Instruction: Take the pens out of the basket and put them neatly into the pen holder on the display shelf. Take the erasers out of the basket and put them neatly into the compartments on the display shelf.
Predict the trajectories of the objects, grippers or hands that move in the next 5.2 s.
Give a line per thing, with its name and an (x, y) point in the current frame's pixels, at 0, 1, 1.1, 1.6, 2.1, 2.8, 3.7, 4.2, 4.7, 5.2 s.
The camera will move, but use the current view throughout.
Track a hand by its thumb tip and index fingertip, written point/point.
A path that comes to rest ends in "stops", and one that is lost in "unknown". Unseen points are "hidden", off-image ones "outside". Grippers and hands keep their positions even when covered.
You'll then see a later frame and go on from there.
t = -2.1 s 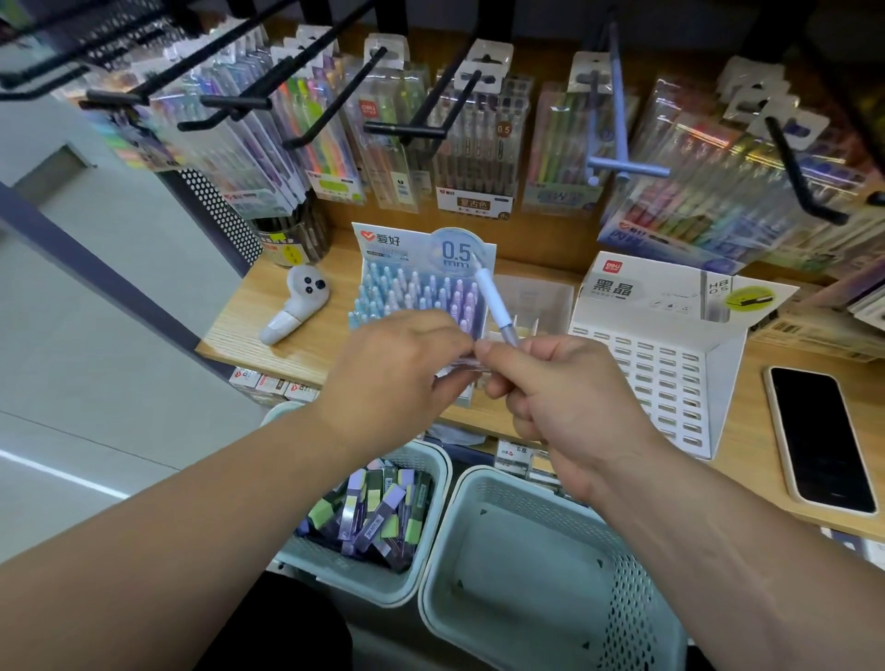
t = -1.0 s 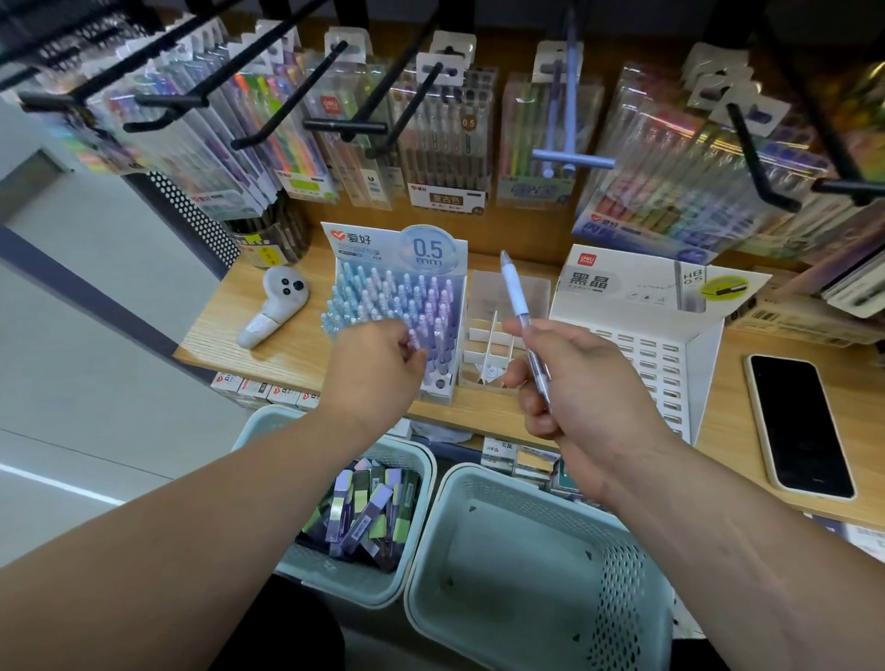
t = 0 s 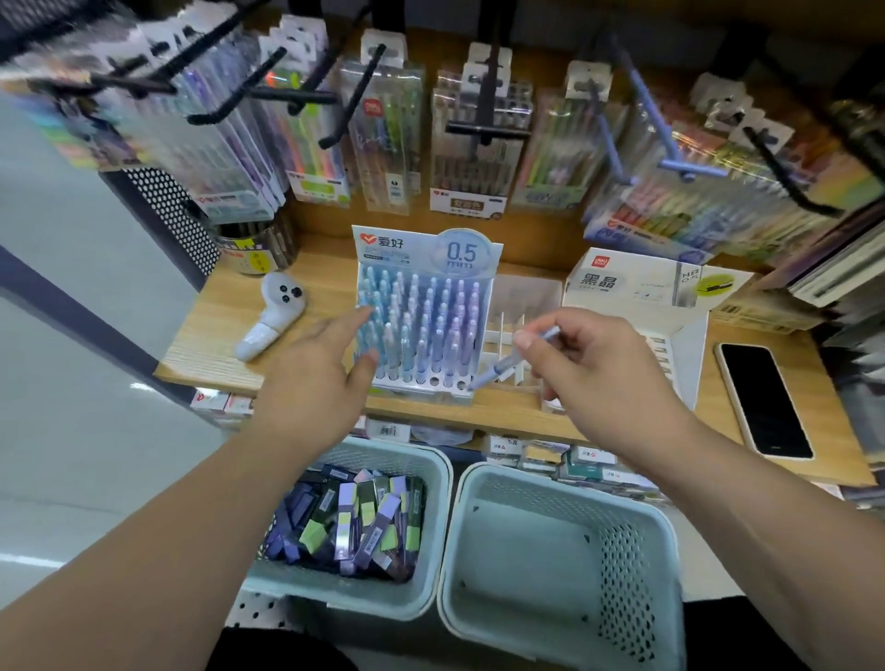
light blue pen: (512, 360) (441, 342) (441, 342) hidden hidden hidden hidden hidden hidden hidden
blue 0.5 pen display box: (422, 310) (422, 310) (422, 310) (422, 307) (417, 306) (388, 280) (387, 298) stops
left hand: (372, 348)/(368, 300) (362, 351)/(354, 288) (363, 351)/(355, 287) (363, 343)/(357, 288) (361, 343)/(357, 285) (325, 337)/(325, 258) (236, 508)/(235, 450) stops
right hand: (520, 333)/(516, 344) (437, 343)/(433, 341) (437, 341)/(430, 340) (419, 359)/(419, 311) (443, 329)/(448, 301) (436, 320)/(437, 315) (351, 509)/(416, 484) (327, 520)/(409, 481) (335, 528)/(381, 491) (345, 534)/(363, 495)

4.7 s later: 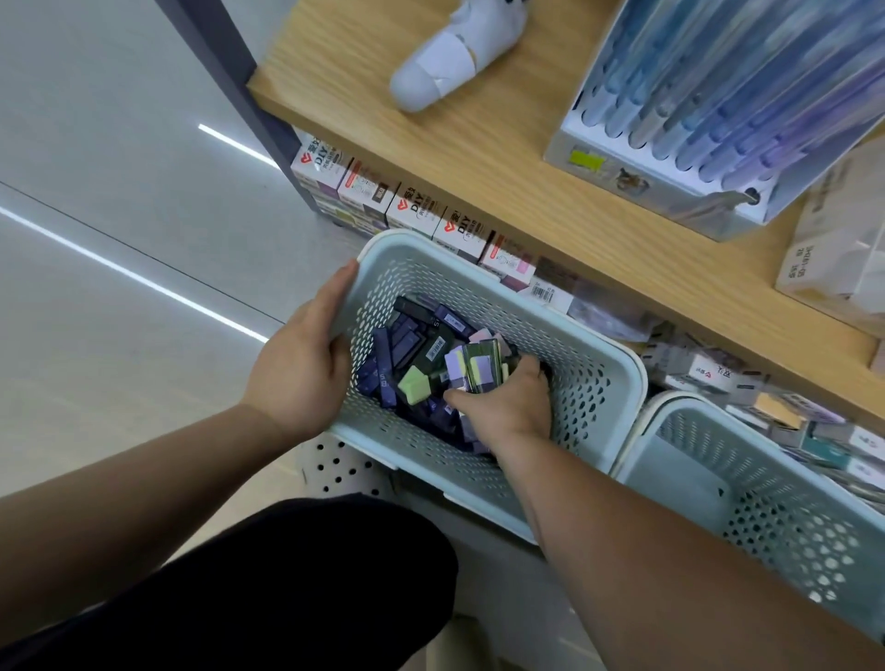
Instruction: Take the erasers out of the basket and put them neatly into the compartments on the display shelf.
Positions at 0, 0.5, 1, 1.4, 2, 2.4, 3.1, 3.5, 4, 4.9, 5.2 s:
clear compartment organizer: (841, 242) (841, 242) (841, 242) (841, 242) (841, 242) (841, 242) (841, 242) (841, 242) outside outside hidden
bunch of purple and green eraser sticks: (477, 374) (479, 381) (495, 393) (559, 428) (612, 446) (621, 447) outside outside outside outside outside
green eraser stick: hidden hidden (426, 381) (426, 381) (429, 387) (436, 360) outside outside (831, 325) outside outside
left hand: (340, 337)/(351, 262) (340, 335)/(347, 260) (345, 334)/(351, 259) (401, 329)/(396, 319) (423, 406)/(399, 392) (419, 356)/(416, 362) outside outside outside/(864, 274) outside outside
right hand: (445, 391)/(506, 365) (459, 403)/(487, 364) (469, 408)/(487, 376) (538, 441)/(522, 409) (576, 448)/(576, 421) (587, 450)/(576, 416) outside outside outside outside outside

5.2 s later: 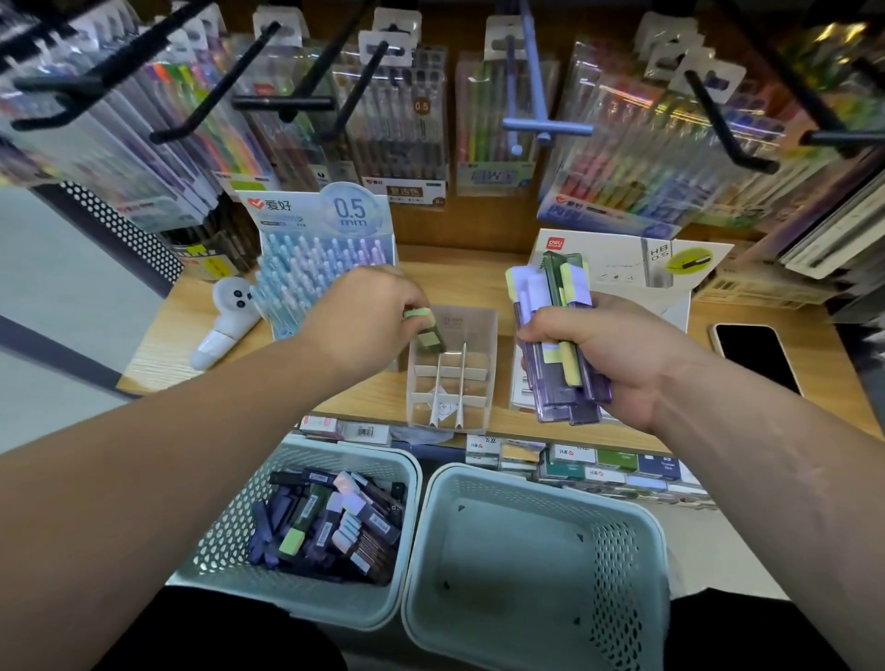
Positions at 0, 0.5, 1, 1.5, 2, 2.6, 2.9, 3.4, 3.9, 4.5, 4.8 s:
bunch of purple and green eraser sticks: (557, 338) (566, 341) (542, 346) (514, 358) (534, 343) (532, 356) (537, 354) (570, 360) (579, 361) (574, 365) (571, 367)
purple eraser stick: hidden hidden hidden (465, 331) (475, 314) (464, 317) (480, 306) (445, 306) (453, 325) stops
left hand: (430, 313)/(426, 307) (426, 309)/(424, 312) (479, 287)/(489, 307) (481, 297)/(476, 299) (472, 297)/(492, 275) (457, 291)/(443, 274) (478, 279)/(488, 244) (452, 298)/(453, 285) (463, 319)/(466, 305) (451, 309)/(446, 293) (446, 313)/(439, 307)
right hand: (513, 336)/(519, 316) (520, 339)/(524, 316) (502, 348)/(500, 326) (485, 349)/(457, 347) (502, 334)/(485, 319) (493, 349)/(483, 337) (502, 342)/(482, 333) (531, 341)/(531, 329) (538, 341)/(534, 329) (536, 350)/(532, 343) (532, 354)/(526, 345)

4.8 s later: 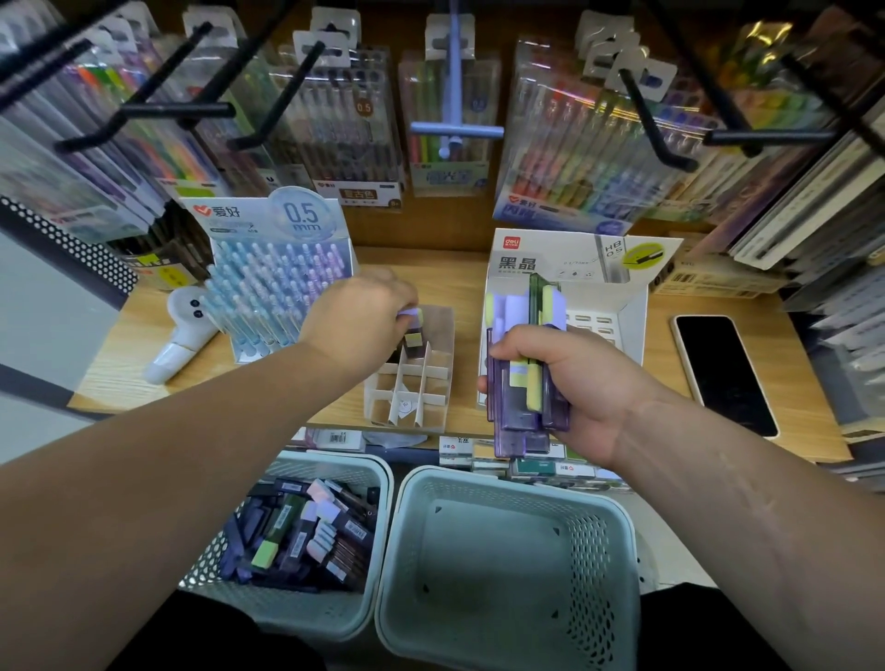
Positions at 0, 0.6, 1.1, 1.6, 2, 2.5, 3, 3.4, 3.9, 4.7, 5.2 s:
bunch of purple and green eraser sticks: (526, 367) (528, 365) (524, 363) (506, 359) (493, 360) (491, 357) (508, 352) (517, 356) (531, 353) (509, 355) (512, 337)
purple eraser stick: hidden hidden hidden hidden (445, 349) (447, 340) (453, 333) (398, 320) (410, 330) hidden hidden
purple eraser stick: hidden hidden hidden hidden hidden hidden hidden hidden hidden (483, 323) (436, 313)
left hand: (408, 316)/(401, 310) (407, 311)/(411, 310) (399, 315)/(396, 308) (443, 271)/(451, 292) (436, 311)/(436, 323) (440, 301)/(459, 299) (448, 291)/(452, 288) (398, 297)/(385, 292) (418, 320)/(406, 323) (487, 310)/(488, 337) (425, 259)/(436, 273)
right hand: (486, 356)/(481, 346) (488, 353)/(485, 344) (488, 353)/(482, 347) (469, 352)/(466, 340) (451, 354)/(440, 341) (442, 348)/(437, 331) (458, 334)/(459, 328) (464, 339)/(479, 325) (478, 334)/(490, 320) (454, 347)/(453, 344) (456, 327)/(452, 314)

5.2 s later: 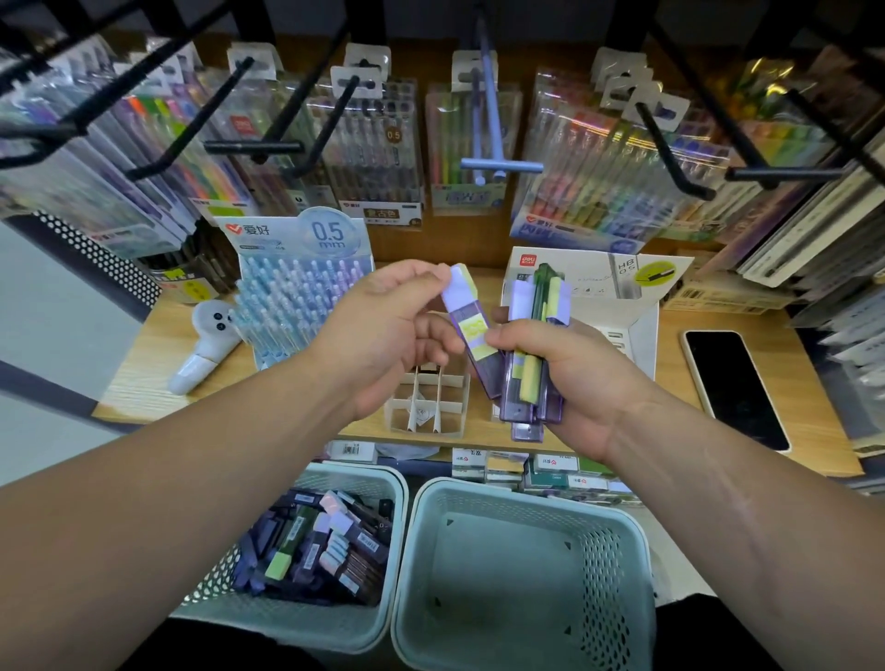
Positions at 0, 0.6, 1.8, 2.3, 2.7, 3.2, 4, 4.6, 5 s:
clear compartment organizer: (427, 393) (427, 393) (427, 393) (468, 386) (456, 395) stops
bunch of purple and green eraser sticks: (534, 351) (547, 359) (548, 360) (551, 360) (537, 368) (511, 382) (568, 357) (558, 359) (536, 374)
purple eraser stick: (474, 329) (425, 336) (429, 331) (445, 358) stops
purple eraser stick: hidden hidden hidden hidden hidden (488, 362) (443, 357) (440, 361) (442, 364)
left hand: (450, 277)/(460, 289) (419, 317)/(417, 317) (430, 325)/(419, 290) (449, 354)/(435, 335) (445, 350)/(441, 308) (480, 334)/(483, 352) (432, 332)/(428, 327) (441, 349)/(420, 351) (444, 360)/(415, 346)
right hand: (480, 341)/(476, 329) (495, 343)/(502, 339) (493, 348)/(505, 341) (497, 350)/(506, 340) (483, 363)/(492, 357) (451, 379)/(448, 361) (520, 335)/(533, 324) (508, 346)/(517, 335) (482, 369)/(486, 355)

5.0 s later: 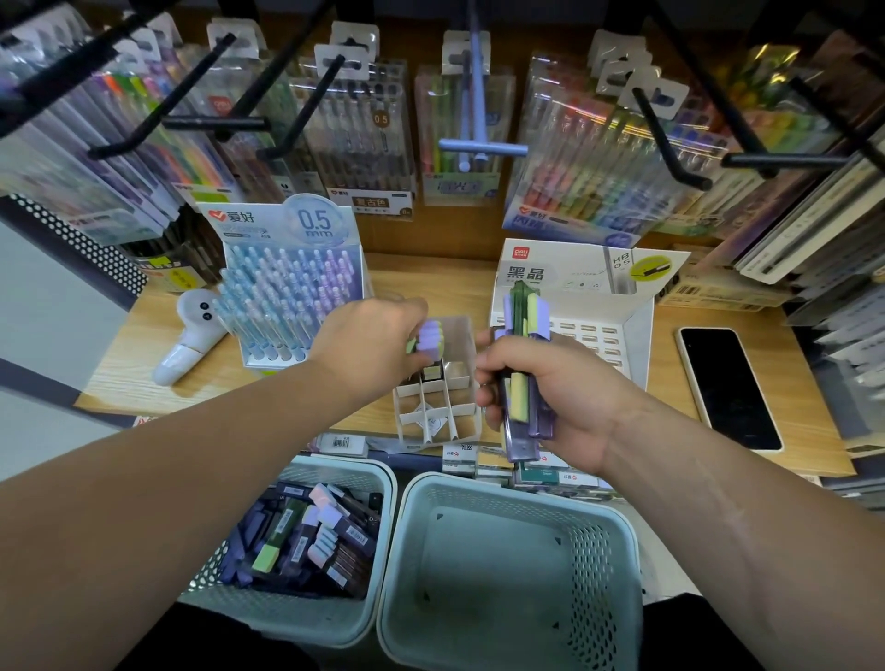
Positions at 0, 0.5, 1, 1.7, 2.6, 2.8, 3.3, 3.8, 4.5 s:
bunch of purple and green eraser sticks: (524, 369) (514, 369) (502, 377) (532, 349) (529, 347) (530, 346) (539, 348) (517, 367) (485, 368)
green eraser stick: hidden hidden (490, 365) (458, 319) (397, 349) (395, 349) (402, 351) (404, 354) hidden
left hand: (433, 354)/(403, 339) (458, 303)/(445, 311) (478, 288)/(477, 298) (430, 272)/(433, 262) (394, 334)/(386, 317) (392, 334)/(385, 321) (406, 330)/(401, 318) (404, 337)/(393, 320) (453, 305)/(465, 325)
right hand: (470, 364)/(473, 350) (463, 370)/(466, 353) (435, 386)/(441, 370) (467, 324)/(474, 317) (469, 309)/(485, 310) (470, 310)/(486, 311) (479, 314)/(492, 314) (460, 347)/(462, 339) (437, 361)/(419, 348)

